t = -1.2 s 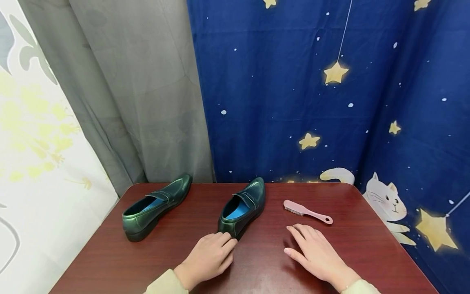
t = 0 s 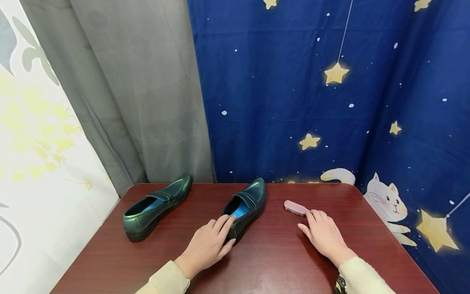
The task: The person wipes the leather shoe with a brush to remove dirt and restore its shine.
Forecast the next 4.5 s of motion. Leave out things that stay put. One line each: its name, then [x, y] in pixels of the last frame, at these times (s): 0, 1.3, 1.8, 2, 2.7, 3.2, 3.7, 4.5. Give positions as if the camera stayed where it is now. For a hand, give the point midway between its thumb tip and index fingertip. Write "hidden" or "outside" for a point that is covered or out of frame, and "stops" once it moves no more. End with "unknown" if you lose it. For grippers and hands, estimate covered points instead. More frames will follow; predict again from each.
dark green leather loafer: [245, 208] [244, 208] [246, 208] [245, 208] [248, 209] [251, 212] [252, 215] [257, 220]
pink shoe brush: [304, 211] [303, 211] [301, 209] [302, 211] [303, 216] [298, 225] [293, 230] [283, 230]
right hand: [300, 221] [302, 214] [302, 214] [303, 216] [304, 224] [296, 230] [289, 236] [279, 237]

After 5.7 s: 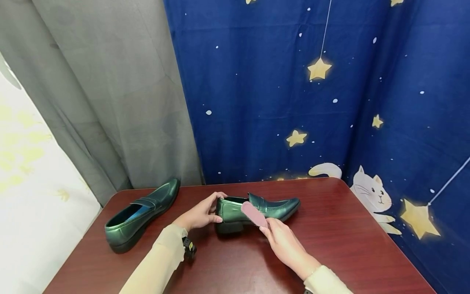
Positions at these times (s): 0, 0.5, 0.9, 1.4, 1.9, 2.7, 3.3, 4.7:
pink shoe brush: [261, 221] [249, 217] [243, 216] [244, 214] [251, 215] [270, 216] [289, 215] [303, 209]
right hand: [258, 229] [246, 223] [240, 222] [242, 223] [250, 223] [268, 226] [287, 224] [302, 218]

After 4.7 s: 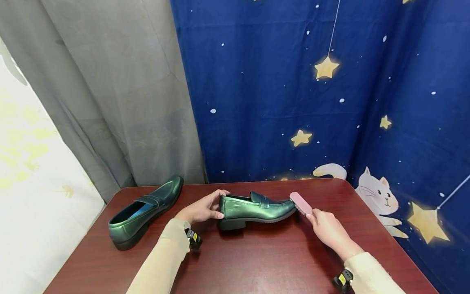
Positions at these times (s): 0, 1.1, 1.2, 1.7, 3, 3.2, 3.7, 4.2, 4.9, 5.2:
pink shoe brush: [307, 210] [284, 214] [283, 214] [267, 215] [240, 213] [244, 215] [257, 215] [273, 217] [297, 214] [304, 213]
right hand: [306, 219] [281, 221] [279, 221] [265, 223] [240, 222] [243, 223] [257, 225] [272, 226] [295, 222] [301, 221]

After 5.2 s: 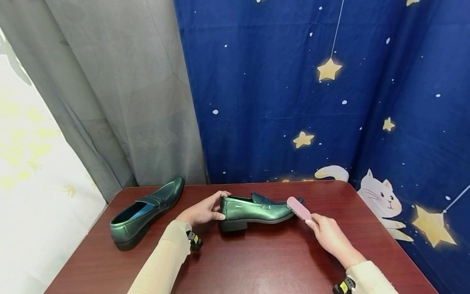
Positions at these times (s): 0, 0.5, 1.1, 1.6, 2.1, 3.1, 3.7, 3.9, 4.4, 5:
pink shoe brush: [305, 215] [312, 211] [312, 211] [308, 215] [302, 218] [288, 221] [278, 221] [273, 220] [264, 220] [253, 220]
right hand: [303, 223] [311, 218] [311, 219] [306, 222] [301, 225] [285, 227] [274, 229] [271, 229] [262, 230] [252, 229]

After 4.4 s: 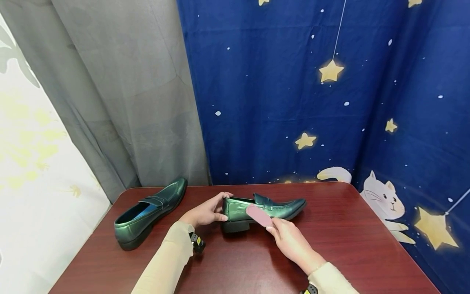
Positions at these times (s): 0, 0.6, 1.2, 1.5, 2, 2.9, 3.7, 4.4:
pink shoe brush: [266, 221] [255, 221] [247, 221] [248, 220] [254, 221] [272, 221] [289, 220] [308, 218]
right hand: [265, 231] [254, 230] [246, 229] [247, 229] [253, 230] [271, 231] [289, 230] [307, 226]

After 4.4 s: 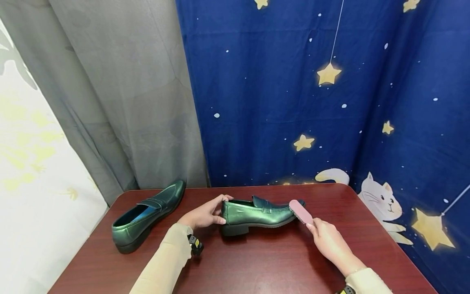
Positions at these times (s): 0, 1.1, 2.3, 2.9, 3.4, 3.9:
pink shoe brush: [307, 219] [314, 216] [300, 224] [288, 225] [282, 225] [271, 225]
right hand: [306, 227] [314, 225] [298, 233] [285, 235] [278, 235] [268, 234]

